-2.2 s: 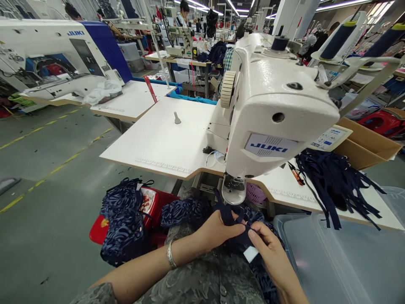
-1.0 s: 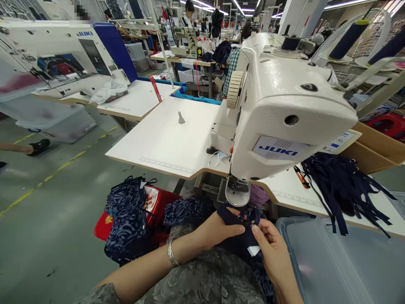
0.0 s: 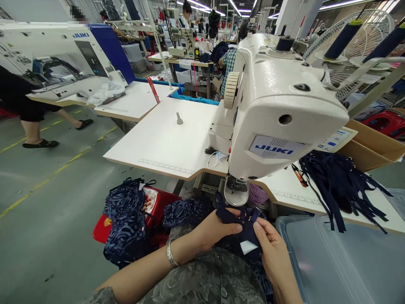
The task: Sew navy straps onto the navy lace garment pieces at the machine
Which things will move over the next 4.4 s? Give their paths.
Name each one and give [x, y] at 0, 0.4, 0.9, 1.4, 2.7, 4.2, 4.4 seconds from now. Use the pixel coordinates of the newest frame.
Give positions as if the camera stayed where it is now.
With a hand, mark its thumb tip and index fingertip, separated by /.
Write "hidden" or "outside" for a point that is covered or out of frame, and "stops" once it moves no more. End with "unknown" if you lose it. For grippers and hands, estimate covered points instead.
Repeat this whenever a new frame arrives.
navy lace garment piece: [243, 236] [244, 238] [243, 237] [243, 237] [246, 237] [248, 228] [243, 227]
left hand: [243, 229]/[241, 215] [242, 223]/[241, 219] [240, 217]/[241, 218] [241, 218]/[242, 218] [236, 213]/[238, 216] [233, 211]/[240, 204] [230, 214]/[237, 205]
right hand: [255, 223]/[250, 218] [255, 224]/[251, 219] [255, 223]/[250, 218] [255, 224]/[251, 218] [259, 227]/[258, 229] [276, 170]/[276, 170] [270, 188]/[273, 185]

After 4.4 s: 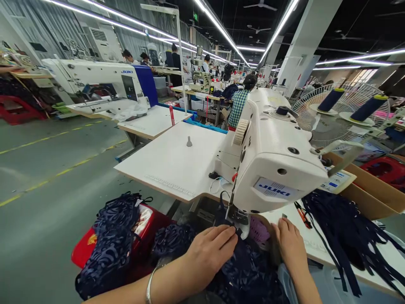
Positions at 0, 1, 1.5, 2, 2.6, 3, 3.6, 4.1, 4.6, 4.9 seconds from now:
navy lace garment piece: [244, 266] [238, 268] [236, 271] [236, 272] [238, 274] [239, 275] [241, 276] [240, 278] [240, 277] [250, 277]
small flat metal gauge: hidden [242, 229] [238, 228] [235, 227] [234, 227] [235, 228] [240, 234] [240, 230] [240, 230] [272, 218]
left hand: [231, 249]/[239, 240] [231, 251]/[242, 239] [232, 250]/[241, 239] [232, 250]/[241, 240] [234, 249]/[241, 238] [234, 249]/[240, 239] [234, 249]/[241, 239] [233, 248]/[240, 240] [234, 248]/[241, 238] [231, 247]/[236, 248]
right hand: [273, 225]/[276, 222] [253, 241]/[249, 234] [246, 240]/[245, 233] [245, 242]/[243, 233] [247, 245]/[241, 230] [248, 249]/[242, 232] [252, 255]/[245, 236] [251, 250]/[244, 235] [253, 254]/[245, 239] [276, 222]/[274, 219]

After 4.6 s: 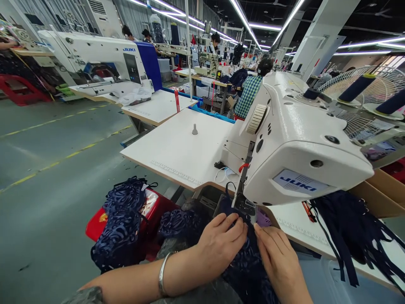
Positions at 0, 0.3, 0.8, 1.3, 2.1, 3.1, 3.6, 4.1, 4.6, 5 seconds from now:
navy lace garment piece: [247, 263] [257, 265] [252, 264] [261, 270] [259, 268] [251, 265] [251, 265] [250, 267] [253, 265] [250, 267]
orange and black thread snips: [308, 211] [308, 211] [306, 207] [303, 217] [291, 252] [270, 258] [281, 268] [268, 263] [311, 287] [272, 261]
small flat metal gauge: [254, 222] [283, 211] [288, 213] stops
left hand: [241, 237]/[248, 228] [239, 236]/[244, 237] [248, 232]/[243, 230] [264, 250]/[259, 251] [259, 239]/[255, 239] [252, 243]/[255, 245] [260, 248]/[252, 242] [256, 245]/[251, 238] [251, 241]/[251, 235] [252, 242]/[252, 237]
right hand: [260, 243]/[252, 229] [283, 214]/[280, 211] [304, 206]/[302, 209] unknown

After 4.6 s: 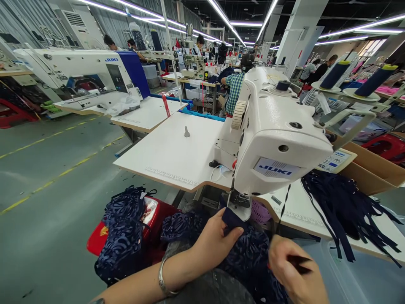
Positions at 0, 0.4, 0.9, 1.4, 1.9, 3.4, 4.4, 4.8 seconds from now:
navy lace garment piece: [248, 253] [246, 256] [245, 254] [244, 255] [244, 256] [243, 258] [245, 260] [244, 262]
orange and black thread snips: [297, 263] [263, 246] [270, 258] [263, 245] [263, 245] [263, 247] [271, 250] [255, 248]
left hand: [245, 231]/[245, 226] [246, 232]/[246, 227] [242, 230]/[244, 235] [247, 229]/[250, 227] [247, 230]/[252, 230] [248, 233]/[249, 225] [250, 236]/[250, 228] [247, 235]/[245, 237]
right hand: [272, 248]/[273, 262] [258, 241]/[253, 230] [258, 246]/[256, 255] [256, 241]/[251, 235] [256, 240]/[250, 233] [256, 240]/[250, 236] [256, 241]/[256, 232] [256, 242]/[253, 232]

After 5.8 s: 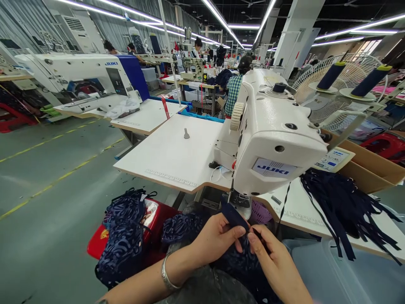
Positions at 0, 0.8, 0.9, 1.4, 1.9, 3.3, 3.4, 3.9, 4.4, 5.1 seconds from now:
navy lace garment piece: [244, 257] [244, 258] [244, 258] [243, 258] [246, 262] [256, 265] [253, 259] [241, 253] [240, 258] [242, 258]
orange and black thread snips: [260, 240] [261, 242] [260, 242] [262, 243] [262, 245] hidden hidden [282, 238] hidden hidden
left hand: [250, 228]/[251, 232] [248, 230]/[247, 235] [250, 231]/[247, 235] [254, 233]/[251, 242] [252, 235]/[250, 239] [265, 253]/[266, 251] [263, 249]/[261, 251] [231, 221]/[233, 220] [244, 231]/[249, 232] [248, 236]/[246, 238]
right hand: [250, 235]/[246, 242] [250, 236]/[247, 242] [251, 237]/[249, 244] [253, 239]/[251, 248] [252, 241]/[252, 249] [272, 265]/[271, 267] [268, 261]/[266, 264] [283, 228]/[278, 224] [259, 240]/[255, 235] [250, 240]/[243, 230]

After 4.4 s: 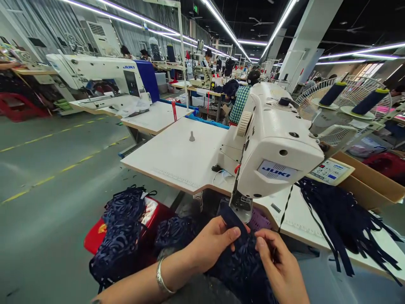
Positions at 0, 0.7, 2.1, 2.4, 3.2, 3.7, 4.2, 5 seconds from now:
navy lace garment piece: [240, 255] [241, 257] [246, 259] [245, 256] [247, 266] [247, 265] [248, 264] [249, 267]
left hand: [245, 229]/[250, 232] [249, 234]/[247, 238] [251, 238]/[253, 239] [249, 238]/[249, 240] [249, 238]/[248, 244] [251, 227]/[236, 243] [248, 223]/[245, 243] [254, 245]/[252, 240]
right hand: [258, 241]/[255, 237] [250, 241]/[243, 232] [255, 229]/[256, 238] [252, 224]/[250, 229] [254, 240]/[254, 250] [250, 241]/[250, 253] [257, 237]/[255, 249] [258, 236]/[255, 244]

